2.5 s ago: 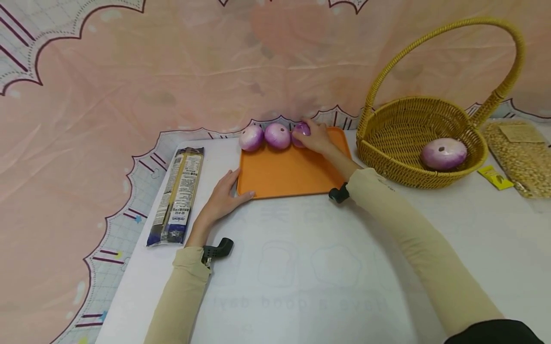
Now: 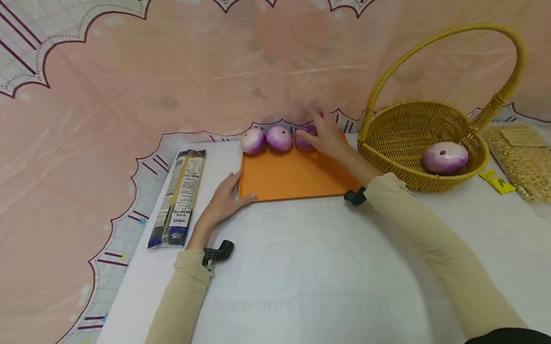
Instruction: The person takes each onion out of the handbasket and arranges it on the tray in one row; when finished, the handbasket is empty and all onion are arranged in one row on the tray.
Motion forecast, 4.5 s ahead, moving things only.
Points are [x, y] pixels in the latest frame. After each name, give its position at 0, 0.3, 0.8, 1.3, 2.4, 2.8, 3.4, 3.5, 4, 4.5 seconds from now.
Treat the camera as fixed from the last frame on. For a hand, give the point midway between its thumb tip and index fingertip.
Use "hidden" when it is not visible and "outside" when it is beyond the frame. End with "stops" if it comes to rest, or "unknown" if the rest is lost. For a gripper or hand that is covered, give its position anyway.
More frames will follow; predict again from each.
pale purple and white onion: [446, 158] [446, 158] [446, 158] [446, 158] [446, 158] [446, 158] [446, 158] [446, 158] [441, 159] [430, 159]
right hand: [295, 121] [296, 117] [297, 143] [320, 154] [405, 128] [417, 126] [421, 133] [421, 135] [420, 146] [412, 150]

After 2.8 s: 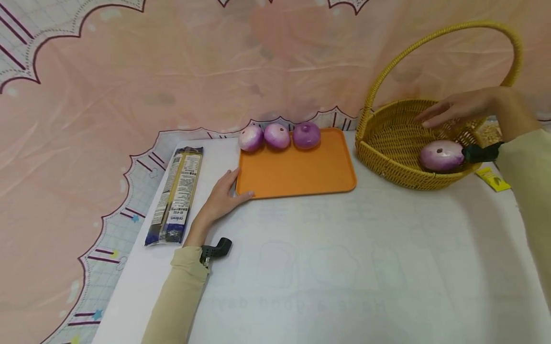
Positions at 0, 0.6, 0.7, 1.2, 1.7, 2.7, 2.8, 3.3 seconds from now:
pale purple and white onion: [442, 156] [442, 156] [442, 156] [438, 157] [428, 156] [421, 153] [421, 152] hidden
right hand: [415, 124] [419, 131] [419, 133] [417, 144] [409, 147] stops

